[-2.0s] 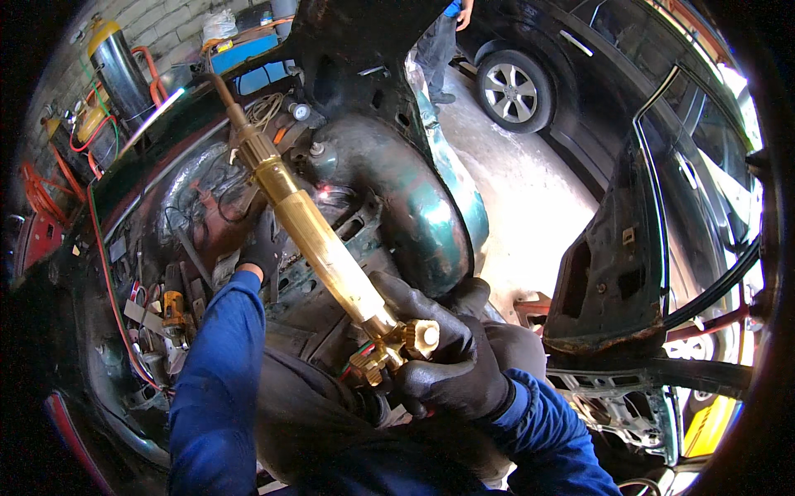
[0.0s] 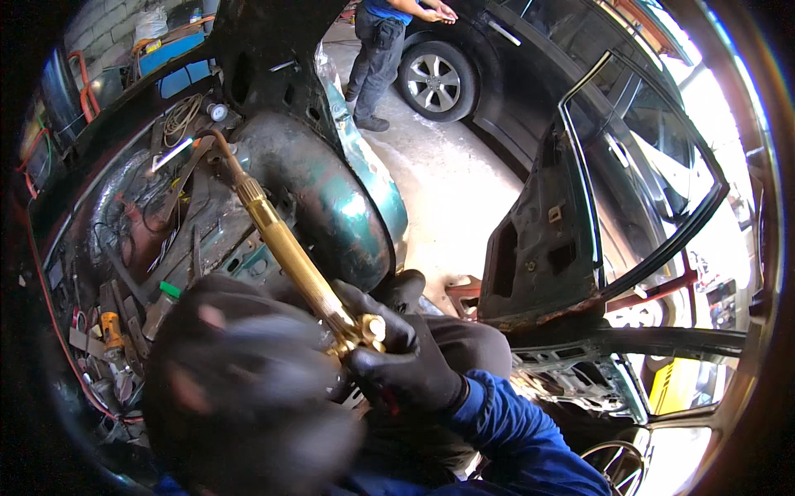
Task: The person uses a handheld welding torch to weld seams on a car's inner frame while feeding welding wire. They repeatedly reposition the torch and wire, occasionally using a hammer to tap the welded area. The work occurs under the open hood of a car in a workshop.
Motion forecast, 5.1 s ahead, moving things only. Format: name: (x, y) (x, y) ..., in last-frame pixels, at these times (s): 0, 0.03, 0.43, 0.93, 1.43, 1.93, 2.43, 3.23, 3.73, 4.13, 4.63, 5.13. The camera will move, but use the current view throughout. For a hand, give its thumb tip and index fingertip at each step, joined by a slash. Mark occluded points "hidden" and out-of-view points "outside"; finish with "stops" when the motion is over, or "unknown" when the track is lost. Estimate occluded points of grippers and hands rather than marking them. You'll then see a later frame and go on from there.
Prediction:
brass welding torch: (286, 248) (288, 240) (281, 231) (262, 221) (272, 225) (280, 211) (284, 208) (273, 222) (272, 229) (293, 225) (302, 225) (313, 213)
left hand: (326, 436)/(308, 392) (289, 403)/(277, 361) (265, 261)/(280, 259) (284, 258)/(291, 260) (293, 262)/(309, 269) (283, 295)/(273, 276) (290, 306)/(283, 282) (282, 282)/(281, 281) (281, 277)/(282, 275) (302, 271)/(301, 268) (317, 267)/(320, 270) (320, 239)/(320, 250)
right hand: (352, 358)/(340, 287) (353, 358)/(345, 285) (332, 345)/(334, 275) (318, 323)/(321, 301) (326, 316)/(323, 311) (328, 324)/(333, 266) (336, 312)/(343, 260) (337, 323)/(334, 271) (335, 326)/(328, 276) (340, 317)/(342, 279) (385, 311)/(362, 297) (354, 327)/(358, 279)

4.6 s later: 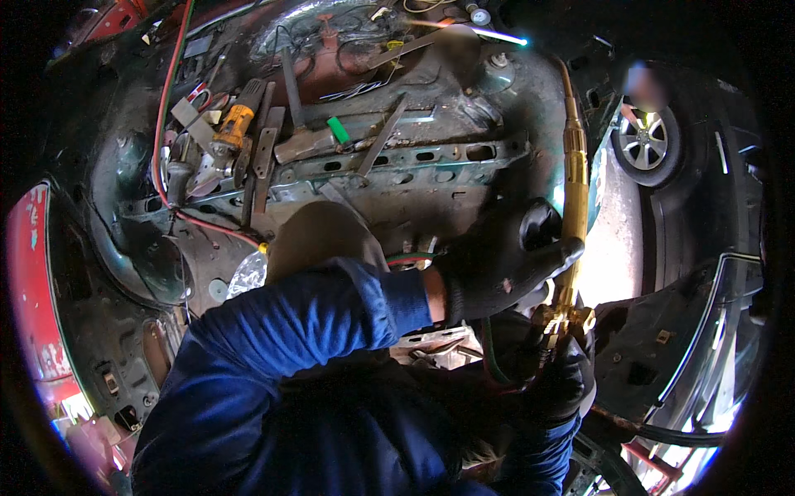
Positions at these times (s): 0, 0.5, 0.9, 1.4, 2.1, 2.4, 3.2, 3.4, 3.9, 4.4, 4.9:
brass welding torch: (575, 198) (573, 188) (514, 181) (487, 182) (469, 174) (468, 175) (497, 152) (497, 151) (500, 158) stops
left hand: (576, 253)/(555, 248) (579, 224)/(556, 225) (525, 197)/(512, 205) (503, 192)/(484, 204) (488, 181)/(474, 195) (485, 183)/(472, 198) (514, 167)/(506, 165) (514, 158)/(508, 174) (510, 185)/(515, 166) (511, 183)/(515, 172) (509, 184)/(514, 176)
right hand: (586, 331)/(561, 298) (531, 316)/(553, 272) (489, 280)/(511, 247) (471, 259)/(500, 223) (460, 260)/(486, 219) (452, 263)/(486, 222) (460, 230)/(497, 211) (461, 214)/(498, 198) (475, 220)/(517, 190) (499, 232)/(515, 188) (498, 229)/(512, 186)

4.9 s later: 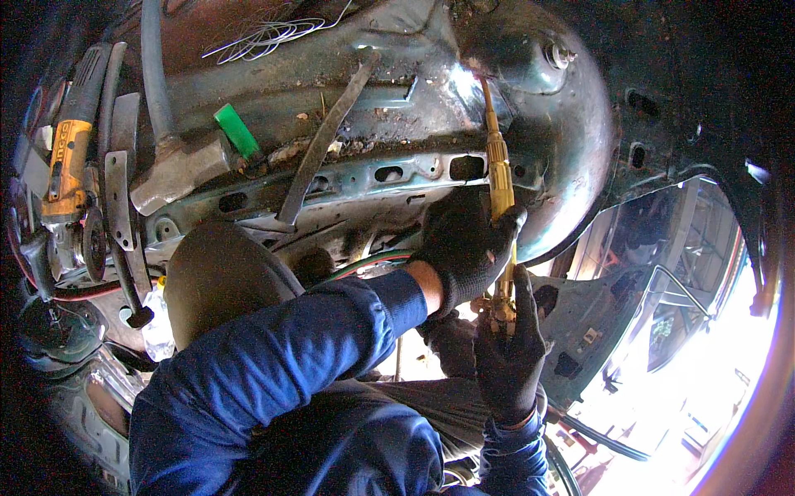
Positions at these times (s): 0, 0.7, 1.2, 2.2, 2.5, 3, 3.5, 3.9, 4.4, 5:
right hand: (488, 321)/(518, 266) (482, 319)/(514, 266) (483, 315)/(515, 263) (483, 319)/(514, 264) (487, 320)/(517, 265) (483, 320)/(513, 266) (483, 319)/(512, 266) (462, 313)/(515, 266) (483, 318)/(511, 263) (462, 310)/(512, 266)

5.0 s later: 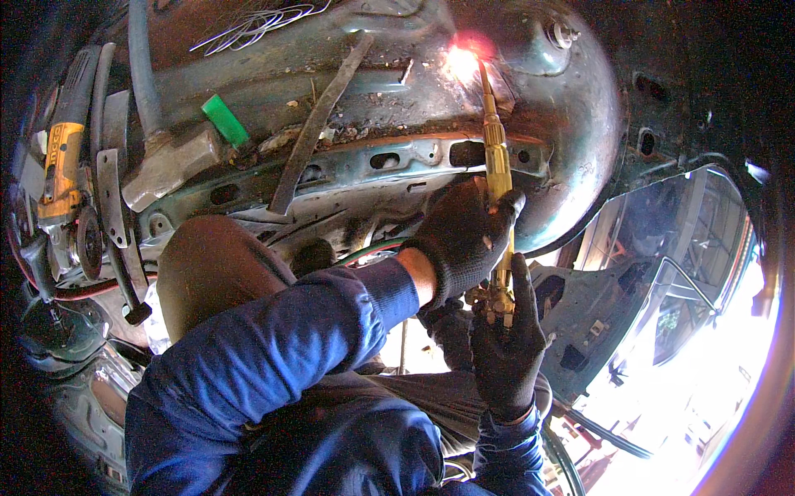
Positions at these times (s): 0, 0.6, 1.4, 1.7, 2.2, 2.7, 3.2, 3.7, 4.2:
brass welding torch: (498, 184) (498, 186) (523, 227) (539, 240) (512, 234) (469, 223) (455, 232) (468, 241) (442, 232)
left hand: (499, 217)/(503, 203) (522, 205)/(499, 216) (538, 292)/(527, 270) (539, 306)/(527, 275) (513, 285)/(494, 273) (479, 258)/(446, 249) (483, 256)/(462, 241) (490, 274)/(465, 258) (466, 244)/(436, 232)
right hand: (464, 303)/(515, 258) (467, 303)/(514, 259) (467, 355)/(503, 293) (497, 358)/(509, 304) (465, 355)/(495, 300) (405, 341)/(407, 316) (410, 338)/(392, 322) (391, 343)/(398, 328) (399, 367)/(428, 322)

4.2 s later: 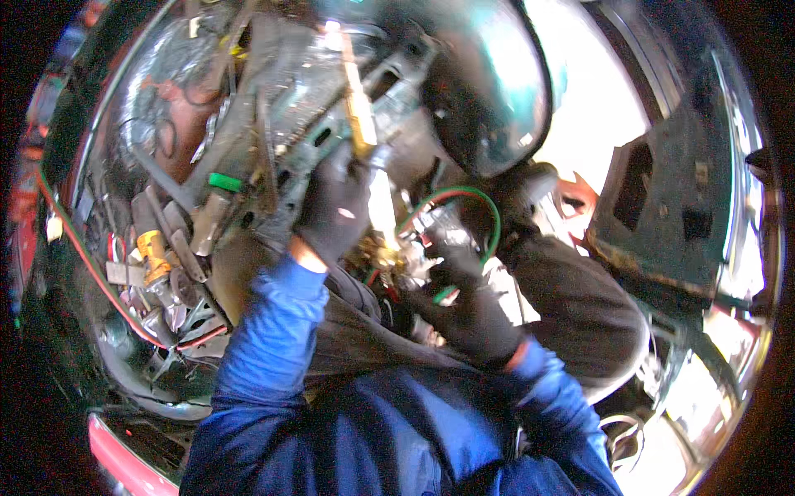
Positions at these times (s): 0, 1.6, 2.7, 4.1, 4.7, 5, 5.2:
brass welding torch: (368, 155) (338, 187) (368, 153) (372, 148) (369, 148) (358, 148) (292, 176)
small pointed body hammer: hidden hidden (538, 185) (534, 182) (480, 131) (451, 86) (407, 67)
left hand: (385, 150)/(377, 160) (333, 167)/(349, 174) (362, 143)/(381, 149) (364, 133)/(385, 151) (363, 133)/(391, 142) (360, 163)/(365, 138) (311, 205)/(304, 161)
right hand: (425, 300)/(437, 242) (524, 299)/(534, 289) (575, 217)/(583, 208) (569, 211)/(575, 207) (542, 179)/(536, 153) (534, 112)/(520, 85) (507, 71)/(457, 45)

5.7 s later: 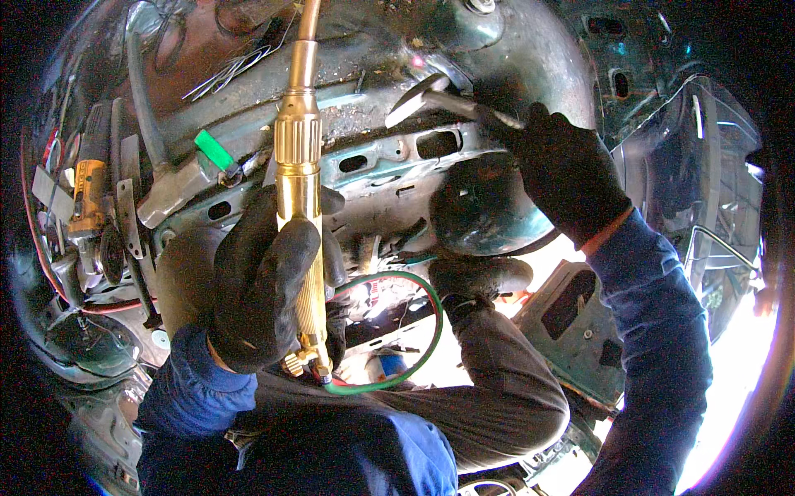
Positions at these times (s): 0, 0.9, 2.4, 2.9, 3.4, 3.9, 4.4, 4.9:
brass welding torch: (299, 205) (302, 205) (316, 200) (312, 204) (317, 199) (358, 235) (437, 260) (502, 245)
small pointed body hammer: (457, 105) (450, 109) (461, 114) (460, 113) (473, 114) (491, 308) (565, 366) (565, 366)
left hand: (305, 219)/(323, 206) (318, 217)/(330, 217) (328, 217)/(335, 205) (328, 213)/(329, 200) (324, 211)/(318, 192) (386, 263)/(372, 239) (478, 300)/(434, 276) (236, 48)/(228, 26)
right hand: (532, 151)/(503, 117) (537, 147)/(509, 119) (544, 150)/(508, 114) (521, 158)/(498, 119) (504, 173)/(502, 146) (498, 325)/(504, 309) (472, 377)/(438, 325) (521, 388)/(489, 327)

